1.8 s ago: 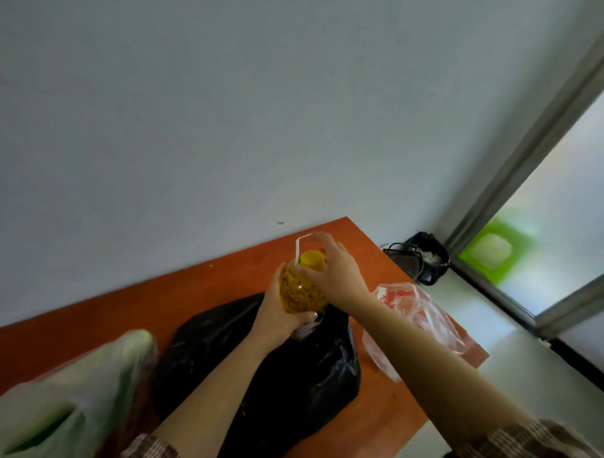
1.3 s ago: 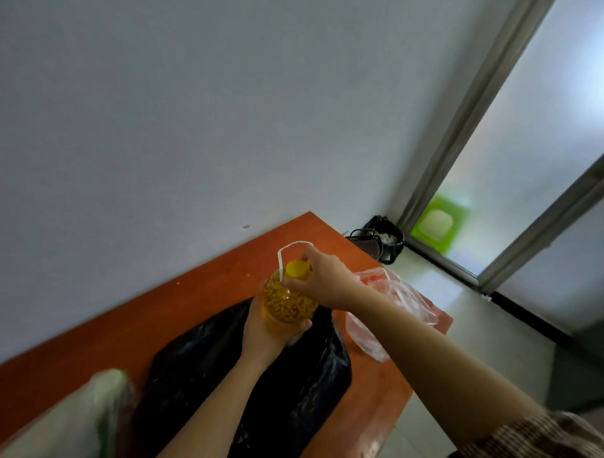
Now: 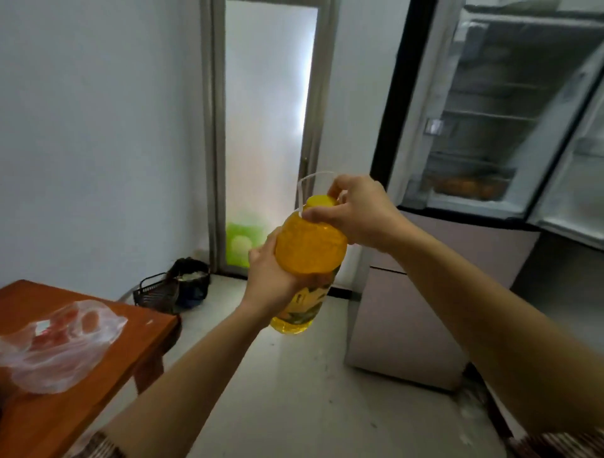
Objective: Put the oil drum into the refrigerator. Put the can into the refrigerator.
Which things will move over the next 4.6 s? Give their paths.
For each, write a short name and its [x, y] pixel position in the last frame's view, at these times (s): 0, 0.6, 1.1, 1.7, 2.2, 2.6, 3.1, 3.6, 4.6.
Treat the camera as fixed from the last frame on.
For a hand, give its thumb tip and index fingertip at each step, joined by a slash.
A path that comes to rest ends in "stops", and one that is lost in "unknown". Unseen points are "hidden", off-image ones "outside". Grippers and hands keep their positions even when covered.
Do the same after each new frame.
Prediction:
yellow oil bottle: [308, 264] [510, 179] [538, 122] [505, 89] [488, 97] [476, 103] [475, 103] [495, 105] hidden
left hand: [333, 265]/[290, 221] [524, 193]/[495, 161] [546, 131]/[519, 106] [513, 92]/[493, 74] [487, 107]/[481, 85] [472, 95]/[471, 102] [469, 99]/[468, 98] [478, 124]/[474, 120] [310, 188]/[295, 176]
right hand: [296, 209]/[319, 198] [503, 151]/[523, 147] [537, 104]/[550, 95] [508, 79]/[518, 68] [489, 92]/[499, 86] [477, 103]/[480, 97] [482, 105]/[481, 99] [485, 130]/[486, 120] [341, 183]/[331, 166]

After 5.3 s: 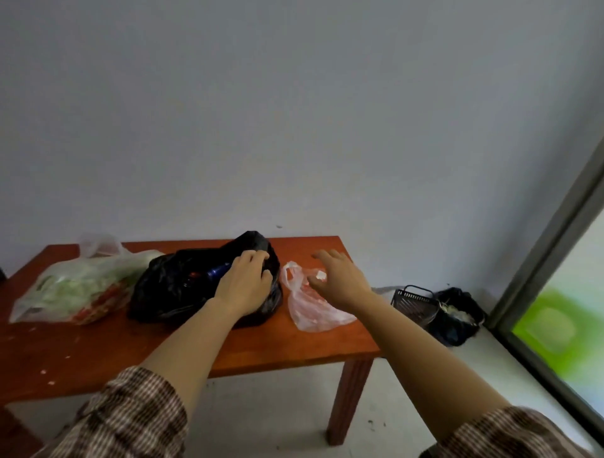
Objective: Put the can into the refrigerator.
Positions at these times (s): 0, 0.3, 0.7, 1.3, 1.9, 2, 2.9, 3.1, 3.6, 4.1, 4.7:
red cola can: hidden hidden hidden [225, 294] [231, 300] [229, 302] [249, 254] [312, 294] outside hidden hidden
red cola can: hidden hidden hidden hidden [254, 305] [253, 306] [283, 262] [350, 311] hidden hidden hidden
black plastic bag: [198, 283] [198, 283] [210, 280] [207, 281] [207, 287] stops
left hand: [268, 266]/[267, 250] [231, 260]/[228, 249] [209, 281]/[208, 276] [219, 312]/[226, 320] [227, 311]/[226, 292] [223, 314]/[222, 296] [250, 263]/[261, 257] [313, 316]/[323, 292] outside unknown
right hand: [307, 273]/[312, 250] [266, 259]/[266, 245] [240, 274]/[237, 268] [255, 302]/[263, 304] [262, 298]/[252, 289] [260, 299]/[248, 292] [269, 272]/[293, 250] [331, 320]/[359, 297] unknown

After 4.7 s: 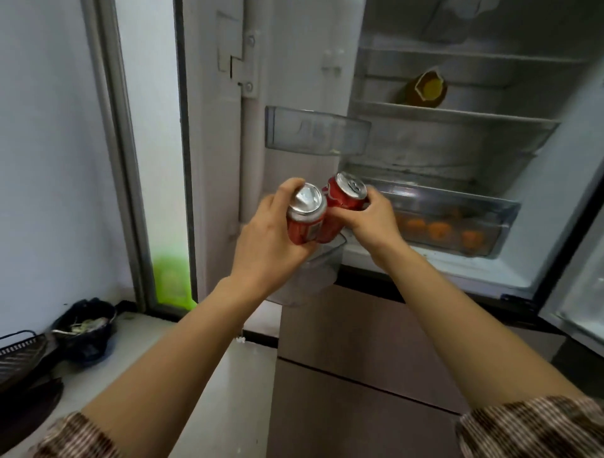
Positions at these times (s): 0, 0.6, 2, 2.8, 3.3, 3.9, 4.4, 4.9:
red cola can: [306, 217] [301, 251] hidden hidden hidden hidden hidden hidden
red cola can: [340, 205] [325, 241] hidden hidden hidden hidden hidden hidden
left hand: [323, 241]/[304, 181] [311, 246]/[288, 211] outside unknown
right hand: [321, 214]/[340, 192] [314, 252]/[314, 227] outside unknown

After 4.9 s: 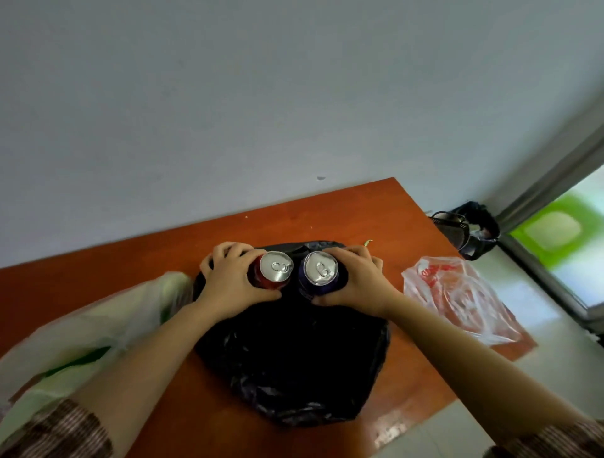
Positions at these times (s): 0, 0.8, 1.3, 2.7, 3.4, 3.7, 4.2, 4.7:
red cola can: [271, 271] outside hidden hidden hidden hidden hidden hidden
blue Pepsi can: [318, 275] outside hidden hidden hidden hidden hidden hidden
left hand: [288, 297]/[270, 254] outside unknown
right hand: [313, 300]/[316, 253] outside unknown

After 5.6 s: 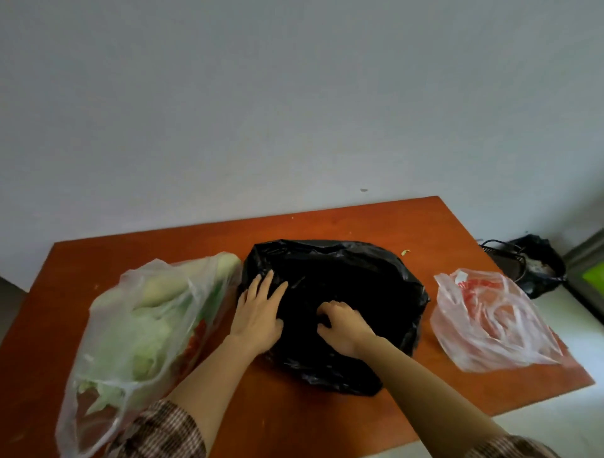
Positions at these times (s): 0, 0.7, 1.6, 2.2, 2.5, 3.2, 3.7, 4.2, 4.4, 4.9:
red cola can: hidden [264, 311] [357, 347] hidden hidden hidden hidden hidden hidden hidden
black plastic bag: [335, 307] [341, 319] [312, 321] [334, 324] stops
left hand: [282, 311]/[285, 274] [248, 351]/[246, 318] [276, 336]/[260, 301] outside unknown
right hand: [318, 321]/[317, 314] [254, 317]/[267, 307] [367, 341]/[374, 365] unknown

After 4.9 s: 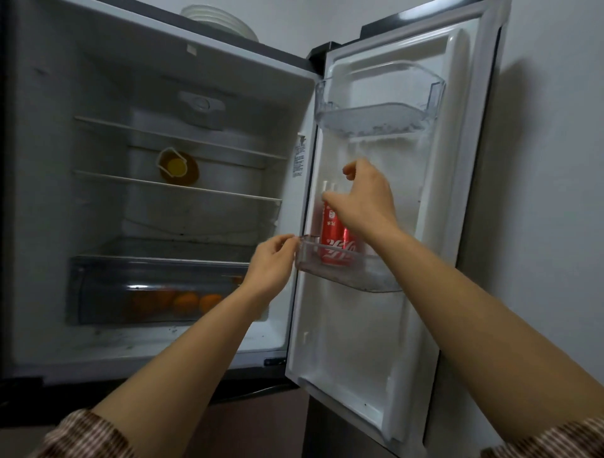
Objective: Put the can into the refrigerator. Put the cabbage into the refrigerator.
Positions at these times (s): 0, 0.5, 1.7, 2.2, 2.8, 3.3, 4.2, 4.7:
left hand: [296, 235]/[304, 238] [74, 320]/[87, 305] unknown
right hand: [325, 191]/[344, 169] [176, 292]/[191, 265] unknown

